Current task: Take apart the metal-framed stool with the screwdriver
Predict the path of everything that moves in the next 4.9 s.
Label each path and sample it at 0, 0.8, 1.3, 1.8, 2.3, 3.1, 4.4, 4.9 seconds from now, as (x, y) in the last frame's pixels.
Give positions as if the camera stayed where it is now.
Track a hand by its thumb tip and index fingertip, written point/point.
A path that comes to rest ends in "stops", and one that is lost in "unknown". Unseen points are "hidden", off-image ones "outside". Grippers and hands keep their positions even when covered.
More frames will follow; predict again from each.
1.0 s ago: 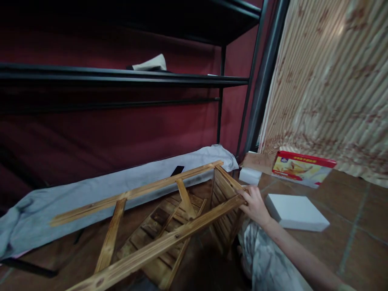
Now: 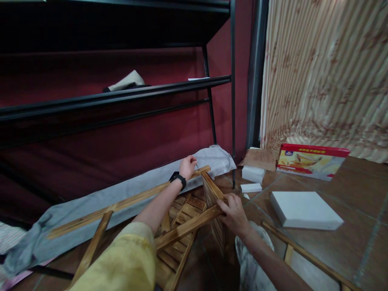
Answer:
wooden ladder-shaped side frame: (142, 222) (148, 214) (148, 216) (147, 217) (148, 216) (154, 208) (157, 213) (179, 216)
slatted wooden shelf panel: (215, 214) (219, 213) (220, 213) (218, 210) (219, 209) (222, 203) (228, 204) (229, 203)
left hand: (196, 162)/(196, 162) (201, 167)/(201, 166) (196, 166)/(197, 165) (206, 173)/(202, 171) (208, 172)/(205, 170) (207, 172)/(205, 171) (208, 171)/(209, 170) (208, 170)/(213, 169)
right hand: (221, 212)/(217, 201) (222, 211)/(220, 199) (224, 210)/(220, 199) (224, 211)/(221, 199) (228, 207)/(225, 198) (224, 207)/(223, 197) (233, 209)/(229, 198) (235, 208)/(229, 198)

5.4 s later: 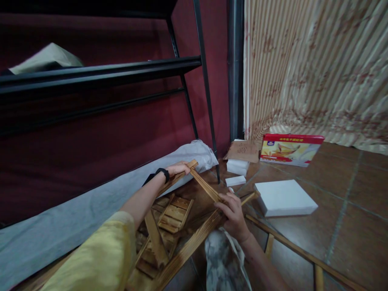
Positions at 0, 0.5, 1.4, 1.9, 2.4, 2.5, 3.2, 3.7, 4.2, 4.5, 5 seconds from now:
wooden ladder-shaped side frame: (155, 238) (122, 240) (129, 256) (136, 255) (138, 255) (138, 256) (135, 252) (150, 244) (165, 222) (165, 220) (159, 233)
slatted wooden shelf panel: (202, 209) (206, 203) (185, 222) (189, 214) (190, 213) (189, 213) (189, 214) (194, 213) (203, 211) (195, 216) (186, 224)
left hand: (188, 174)/(193, 172) (150, 166)/(154, 162) (154, 174)/(157, 171) (163, 174)/(168, 170) (170, 178)/(172, 177) (170, 179)/(173, 178) (169, 180)/(170, 181) (170, 181)/(172, 181) (159, 178)/(159, 175) (150, 190)/(151, 184) (146, 206)/(145, 200)
right hand: (225, 211)/(215, 205) (212, 184)/(220, 168) (191, 231)/(191, 223) (195, 230)/(194, 220) (202, 228)/(209, 209) (202, 228)/(213, 209) (204, 220)/(200, 214) (210, 212)/(213, 198) (213, 208)/(216, 205) (205, 216)/(211, 203) (193, 219)/(195, 212)

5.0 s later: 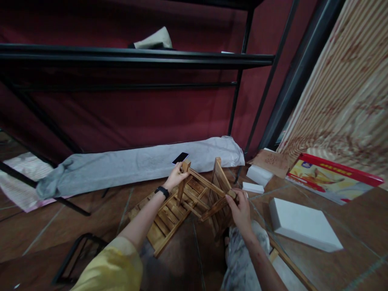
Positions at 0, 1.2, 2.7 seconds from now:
left hand: (189, 173)/(188, 169) (176, 172)/(178, 174) (161, 187)/(160, 186)
right hand: (229, 197)/(230, 192) (217, 200)/(219, 196) (219, 200)/(221, 196)

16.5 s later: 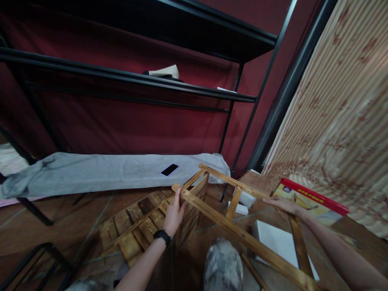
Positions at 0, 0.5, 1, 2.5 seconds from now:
wooden ladder-shaped side frame: (246, 212) (245, 213) (246, 210) (250, 205)

